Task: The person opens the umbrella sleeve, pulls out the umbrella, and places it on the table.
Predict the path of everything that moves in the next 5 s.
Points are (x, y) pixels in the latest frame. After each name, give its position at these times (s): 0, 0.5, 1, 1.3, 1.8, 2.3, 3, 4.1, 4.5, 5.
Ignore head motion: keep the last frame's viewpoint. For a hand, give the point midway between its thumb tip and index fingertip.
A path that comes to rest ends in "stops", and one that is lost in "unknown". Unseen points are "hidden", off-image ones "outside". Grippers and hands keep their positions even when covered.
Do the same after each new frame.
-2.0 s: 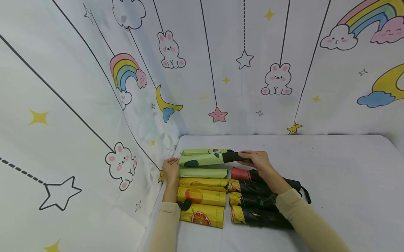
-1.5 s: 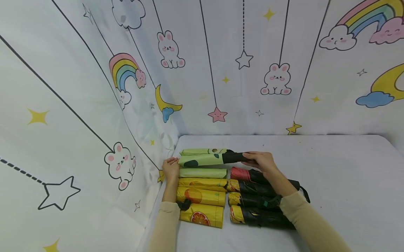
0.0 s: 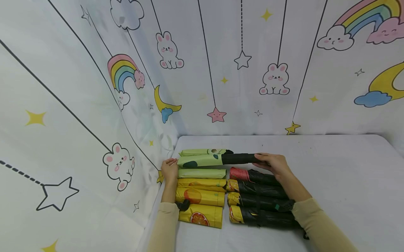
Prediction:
black folded umbrella with yellow tip: (239, 158) (242, 157) (244, 157) (245, 157) (247, 158) (252, 160) (258, 164) (266, 167) (265, 167) (259, 163)
right hand: (258, 155) (262, 155) (267, 156) (271, 156) (277, 158) (282, 159) (288, 162) (291, 167) (291, 163) (280, 151)

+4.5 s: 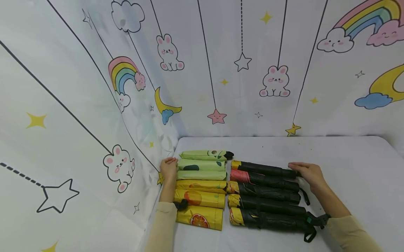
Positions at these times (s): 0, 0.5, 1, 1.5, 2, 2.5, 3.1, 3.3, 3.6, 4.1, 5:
black folded umbrella with yellow tip: (264, 170) (251, 167) stops
left hand: (175, 160) (177, 156) stops
right hand: (292, 165) (280, 153) (257, 151) (246, 151) (239, 152) (231, 154) (231, 156) (231, 155) (228, 151) (227, 147) (236, 145)

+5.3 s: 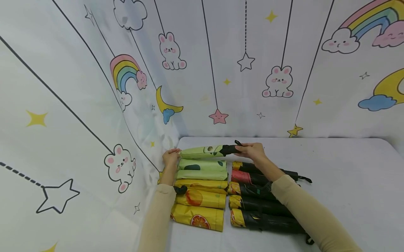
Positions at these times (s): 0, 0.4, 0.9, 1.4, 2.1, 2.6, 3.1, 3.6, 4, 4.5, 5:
black folded umbrella with orange-yellow tip: (230, 149) (231, 149) (233, 149) (234, 149) (238, 149) (242, 149) (245, 149) (249, 150) (253, 151) (257, 152) (261, 156)
right hand: (240, 145) (243, 144) (248, 144) (252, 144) (260, 144) (264, 145) (272, 145) (279, 146) (286, 148) (292, 150) (295, 153)

